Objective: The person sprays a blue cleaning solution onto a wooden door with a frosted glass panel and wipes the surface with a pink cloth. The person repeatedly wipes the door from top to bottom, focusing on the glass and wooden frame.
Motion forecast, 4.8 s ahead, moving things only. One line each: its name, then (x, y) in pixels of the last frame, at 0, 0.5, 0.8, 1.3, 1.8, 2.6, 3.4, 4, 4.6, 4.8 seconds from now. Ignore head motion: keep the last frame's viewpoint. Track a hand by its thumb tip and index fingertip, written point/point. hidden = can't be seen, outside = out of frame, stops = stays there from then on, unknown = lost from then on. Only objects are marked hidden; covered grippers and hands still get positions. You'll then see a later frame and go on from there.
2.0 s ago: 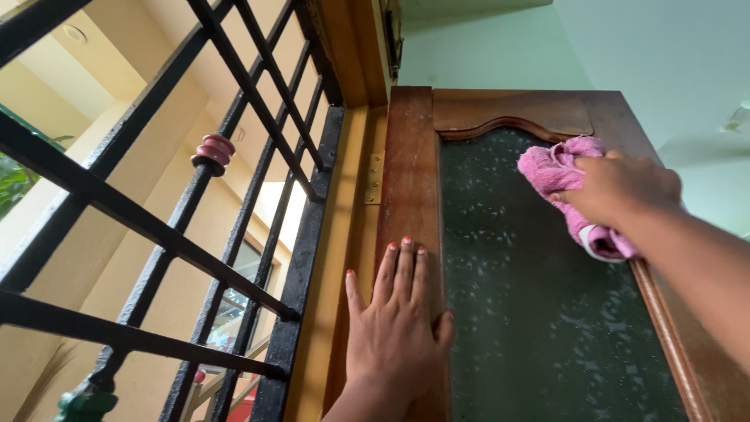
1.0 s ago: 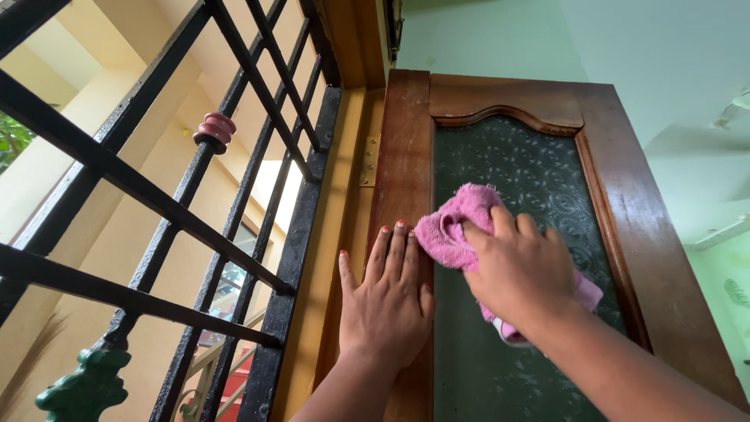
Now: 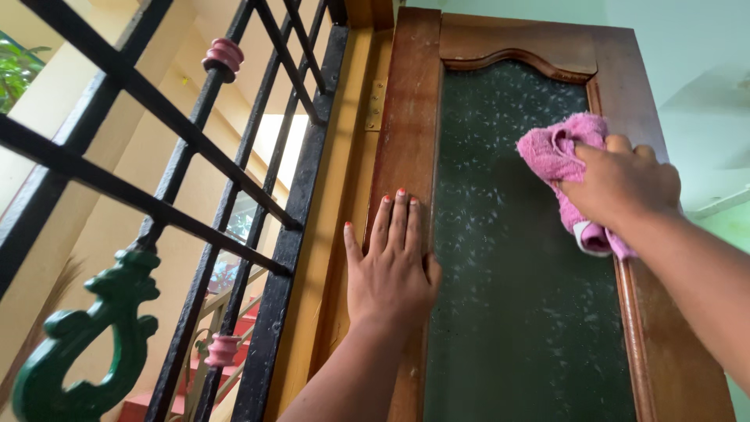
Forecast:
pink cloth: (574, 173) (572, 195) (576, 198) (558, 200) (491, 188) (470, 247) (475, 262) (501, 226) (534, 286) (539, 277)
left hand: (426, 256)/(410, 199) (422, 287)/(406, 227) (426, 297)/(409, 235) (424, 290)/(409, 231) (421, 290)/(407, 231) (422, 289)/(403, 233) (421, 300)/(404, 240) (421, 301)/(407, 241) stops
right hand: (562, 188)/(575, 153) (566, 216)/(578, 175) (567, 215)/(580, 174) (536, 217)/(555, 178) (467, 206)/(480, 165) (476, 267)/(465, 224) (482, 291)/(471, 244) (500, 247)/(501, 203) (530, 307)/(533, 260) (540, 296)/(537, 250)

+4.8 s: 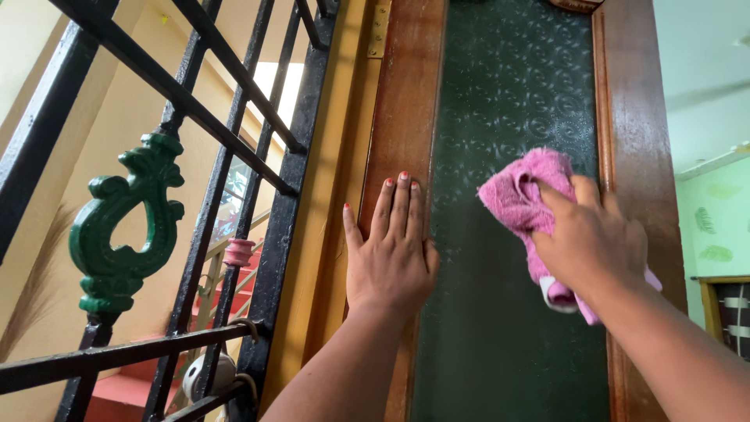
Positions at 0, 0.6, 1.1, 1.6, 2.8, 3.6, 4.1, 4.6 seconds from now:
pink cloth: (539, 217) (566, 161) (574, 254) (488, 235) (532, 206) (566, 264) (520, 259) (474, 260)
left hand: (424, 241)/(412, 183) (423, 244)/(413, 187) (422, 250)/(411, 194) (422, 247)/(407, 198) (422, 274)/(414, 217) (418, 278)/(409, 221) (414, 286)/(403, 227) (411, 301)/(398, 236)
right hand: (538, 235)/(541, 190) (555, 172)/(569, 132) (555, 265)/(578, 221) (472, 251)/(487, 207) (535, 230)/(538, 185) (557, 289)/(569, 241) (502, 276)/(514, 228) (482, 297)/(467, 244)

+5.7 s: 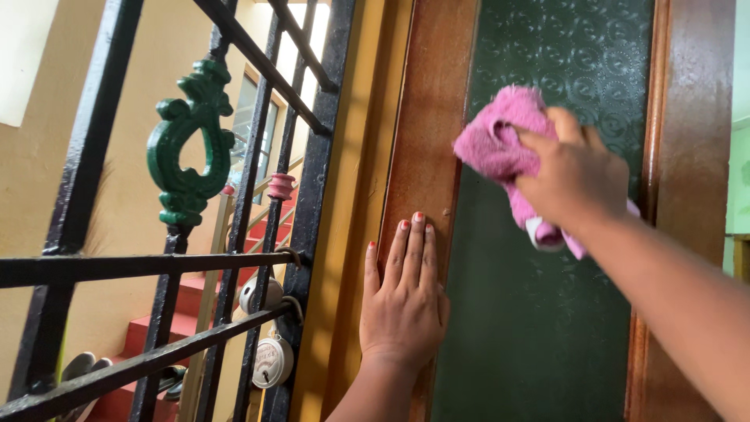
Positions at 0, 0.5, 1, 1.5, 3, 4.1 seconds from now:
pink cloth: (516, 158) (523, 104) (514, 226) (519, 304) (585, 301) (598, 229)
right hand: (515, 184)/(521, 138) (525, 131)/(533, 85) (513, 266)/(514, 213) (542, 344)/(506, 283) (575, 329)/(591, 283) (571, 239)/(599, 203)

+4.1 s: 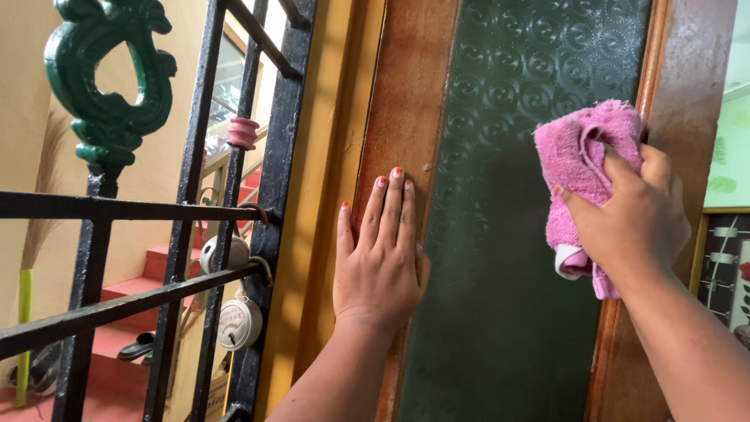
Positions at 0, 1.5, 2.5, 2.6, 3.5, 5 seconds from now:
pink cloth: (588, 182) (468, 252) (456, 278) (458, 279) (457, 292) (459, 285)
left hand: (414, 247)/(405, 183) outside outside outside outside (380, 373)/(363, 309)
right hand: (560, 193)/(591, 155) (468, 291)/(461, 242) (464, 306)/(457, 258) (463, 306)/(456, 258) (466, 309)/(456, 264) (459, 324)/(452, 286)

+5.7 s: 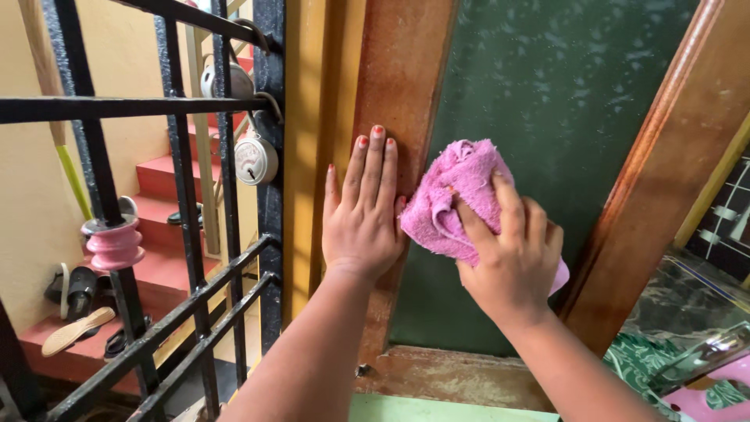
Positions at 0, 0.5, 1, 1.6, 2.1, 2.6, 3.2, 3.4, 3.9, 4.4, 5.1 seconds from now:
pink cloth: (466, 209) (525, 39) (554, 19) (512, 68) (488, 173) (556, 40) (526, 83) (507, 141) (486, 228) (613, 103) (621, 88)
left hand: (401, 198)/(388, 140) (402, 200)/(390, 140) (401, 201)/(387, 141) (401, 205)/(388, 146) (401, 206)/(389, 148) (401, 211)/(387, 151) (403, 220)/(391, 162) (404, 219)/(392, 161) (404, 221)/(392, 165) (404, 226)/(392, 167) (406, 228)/(393, 169)
right hand: (464, 237)/(457, 199) (532, 75)/(529, 28) (494, 4)/(535, 5) (485, 108)/(504, 56) (477, 204)/(474, 159) (563, 77)/outside (546, 118)/(504, 50) (523, 175)/(484, 114) (491, 263)/(461, 207) (596, 140)/(656, 59) (610, 118)/(668, 47)

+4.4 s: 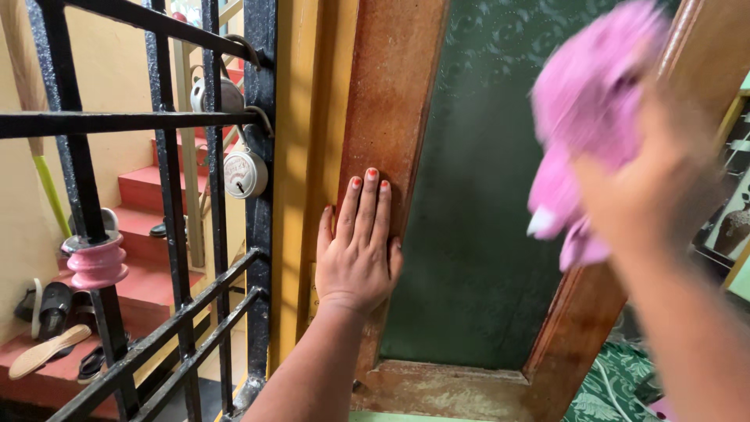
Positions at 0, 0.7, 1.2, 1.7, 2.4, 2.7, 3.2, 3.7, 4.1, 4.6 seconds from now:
pink cloth: (592, 123) (598, 108) (558, 203) (534, 270) (504, 331) (483, 327) (438, 325) (409, 361) (434, 349) (454, 143)
right hand: (577, 157)/(631, 84) (588, 136)/(640, 72) (542, 226)/(589, 185) (509, 283)/(555, 251) (480, 341)/(521, 316) (450, 351)/(497, 318) (414, 354)/(449, 316) (417, 387)/(396, 352) (447, 364)/(425, 326) (475, 180)/(456, 112)

